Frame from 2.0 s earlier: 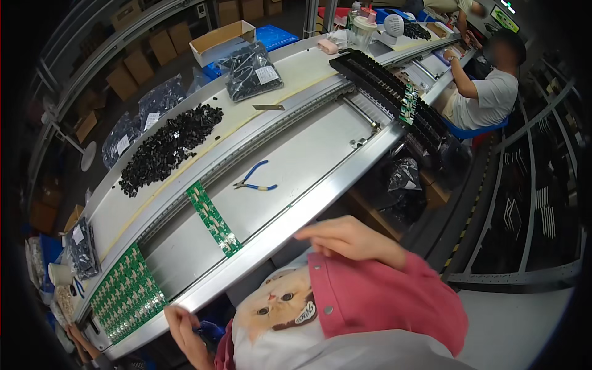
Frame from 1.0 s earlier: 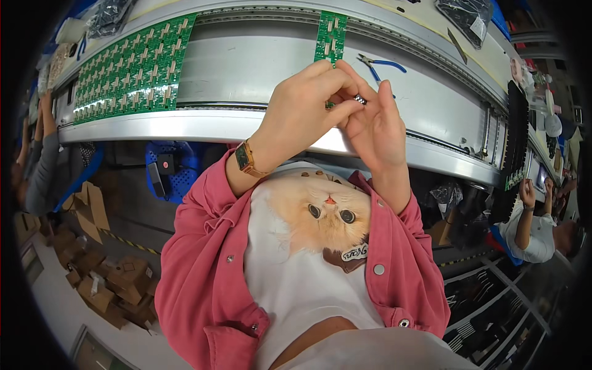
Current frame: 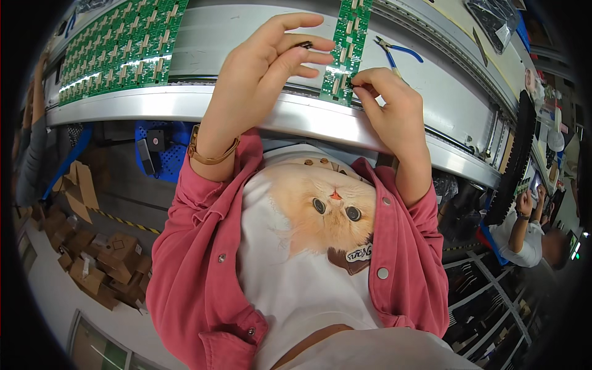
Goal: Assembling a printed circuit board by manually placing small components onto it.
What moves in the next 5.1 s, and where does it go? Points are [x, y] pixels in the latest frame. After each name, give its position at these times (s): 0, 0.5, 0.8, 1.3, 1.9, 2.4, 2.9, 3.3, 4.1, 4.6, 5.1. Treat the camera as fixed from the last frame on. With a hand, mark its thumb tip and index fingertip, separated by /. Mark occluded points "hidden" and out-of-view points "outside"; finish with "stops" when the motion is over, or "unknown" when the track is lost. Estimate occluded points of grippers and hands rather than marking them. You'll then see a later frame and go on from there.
small black connector: [304, 44] [314, 56] [319, 57] [309, 50] [320, 67] [332, 87] [337, 83] [327, 91] stops
small black connector: hidden hidden hidden hidden hidden hidden [395, 61] [377, 72] [351, 79] [351, 76] hidden
left hand: [310, 54]/[321, 24] [294, 64]/[310, 53] [295, 70]/[308, 57] [296, 61]/[304, 44] [326, 96]/[343, 75] [347, 111]/[357, 104] [357, 105]/[367, 98] [335, 52]/[348, 37] outside outside [281, 358]/[338, 369]
right hand: [362, 92]/[356, 82] [350, 90]/[343, 84] [350, 92]/[343, 86] [356, 92]/[348, 86] [450, 16]/[449, 14] [446, 51]/[440, 51] [433, 94]/[427, 81] [414, 106]/[406, 93] [357, 115]/[349, 107] [367, 103]/[357, 93] outside

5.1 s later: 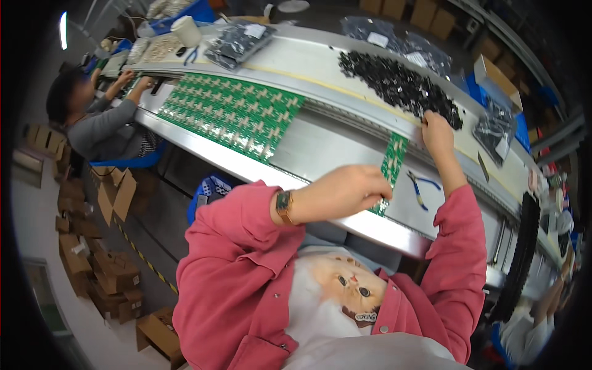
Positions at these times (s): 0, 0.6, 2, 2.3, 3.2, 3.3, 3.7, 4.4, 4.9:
small black connector: hidden [388, 200] [372, 196] stops
small black connector: hidden [427, 116] [406, 200] [410, 198] [385, 191] [385, 188] [389, 184] stops
left hand: [373, 198]/[384, 197] [389, 209]/[396, 203] [383, 196]/[387, 193] [381, 172]/[387, 166] [384, 115]/[382, 112] [383, 115]/[380, 112] [387, 137]/[383, 134] [375, 175]/[375, 173] [376, 175]/[377, 172]
right hand: [426, 125]/[426, 123] [432, 121]/[429, 120] [409, 203]/[407, 196] [412, 200]/[410, 193] [389, 194]/[384, 189] [389, 192]/[385, 187] [392, 187]/[389, 182] stops

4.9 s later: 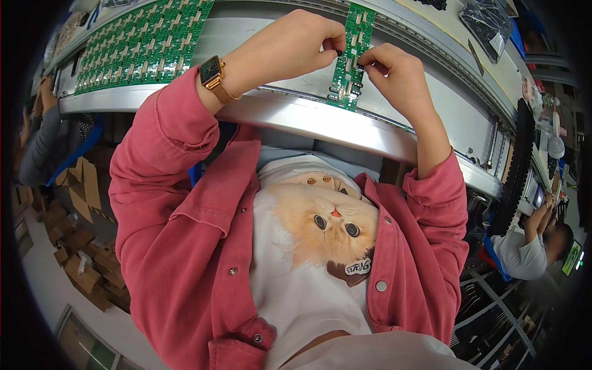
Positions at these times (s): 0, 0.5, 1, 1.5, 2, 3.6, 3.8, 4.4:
small black connector: [339, 53] [347, 45] [349, 61] [360, 65] [364, 66] [357, 65] stops
small black connector: hidden hidden hidden hidden [439, 0] [379, 50] [376, 51] [368, 59]
small black connector: hidden hidden hidden hidden hidden outside [360, 6] [347, 30]
left hand: [330, 52]/[333, 46] [335, 48]/[340, 43] [338, 59]/[341, 53] [349, 63]/[350, 58] [350, 61]/[357, 58] outside [358, 10]/[364, 7] [339, 32]/[341, 32]
right hand: [371, 68]/[363, 62] [411, 55]/[406, 45] [413, 2]/[413, 4] [423, 8]/[423, 10] [436, 6]/[433, 5] [388, 54]/[378, 45] [387, 57]/[377, 49] [380, 60]/[372, 55]

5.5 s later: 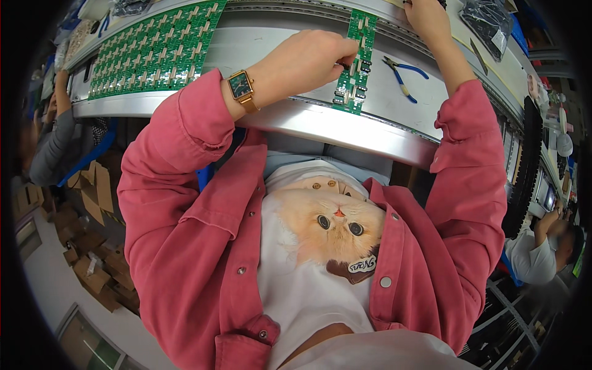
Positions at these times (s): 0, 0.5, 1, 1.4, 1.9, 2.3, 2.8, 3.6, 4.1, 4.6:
small black connector: hidden [404, 4] [389, 25] [375, 38] [369, 37] [367, 37] [369, 46] stops
small black connector: hidden hidden hidden hidden hidden hidden hidden hidden outside [390, 20]
left hand: [339, 64]/[341, 60] [340, 70]/[342, 67] [334, 52]/[338, 49] outside outside outside outside [356, 34]/[357, 31] stops
right hand: [413, 14]/[408, 9] [406, 15]/[401, 14] [390, 25]/[381, 17] [383, 42]/[373, 34] [379, 37]/[373, 34] [374, 35]/[369, 32] outside outside outside [395, 28]/[386, 18]

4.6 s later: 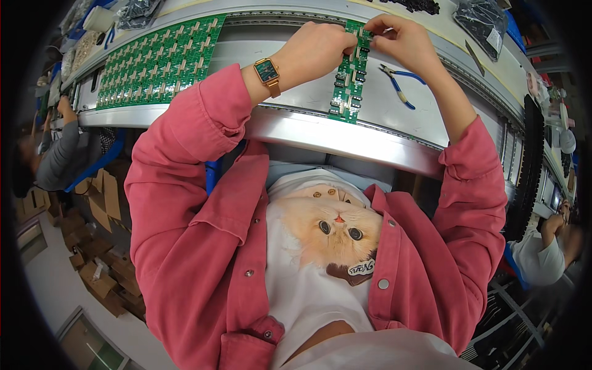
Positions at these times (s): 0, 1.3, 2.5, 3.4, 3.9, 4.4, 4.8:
small black connector: [348, 52] [336, 61] stops
small black connector: [371, 34] [349, 58] [344, 60] [343, 60] [345, 59] [353, 53] [353, 53]
small black connector: hidden hidden [325, 25] [315, 60] [317, 53] [329, 53] [332, 59]
left hand: [340, 51]/[341, 48] outside [311, 28]/[318, 28] [302, 59]/[307, 60] [306, 56]/[310, 56] [320, 53]/[327, 50] [327, 59]/[328, 57]
right hand: [376, 41]/[368, 32] [355, 58]/[351, 56] [352, 62]/[347, 58] [351, 64]/[348, 60] [355, 65]/[351, 62] [364, 12]/[363, 8] [368, 13]/[364, 10]

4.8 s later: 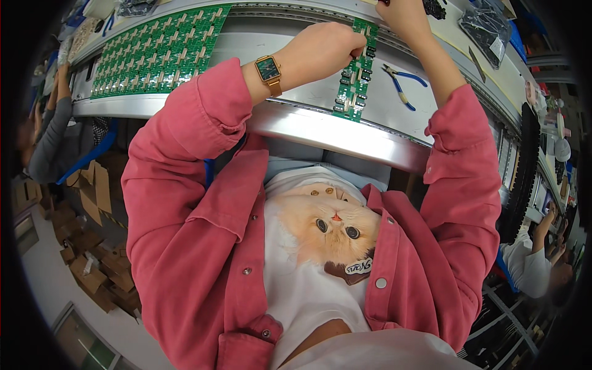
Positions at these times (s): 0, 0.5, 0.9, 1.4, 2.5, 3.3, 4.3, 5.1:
small black connector: [384, 3] [399, 24] [390, 34] [377, 35] [374, 34] [381, 33] stops
small black connector: hidden hidden hidden hidden outside [362, 15] [365, 29] [344, 27]
small black connector: hidden hidden hidden hidden hidden hidden [405, 1] [363, 24]
left hand: [348, 53]/[348, 52] [351, 55]/[352, 54] outside outside [340, 4]/[342, 4] [356, 17]/[357, 18] [360, 23]/[359, 21] outside
right hand: [387, 12]/[384, 9] [396, 26]/[389, 21] [394, 37]/[384, 30] [384, 35]/[375, 32] [380, 34]/[372, 32] [399, 5]/[397, 7] [407, 4]/outside [372, 24]/[362, 19]

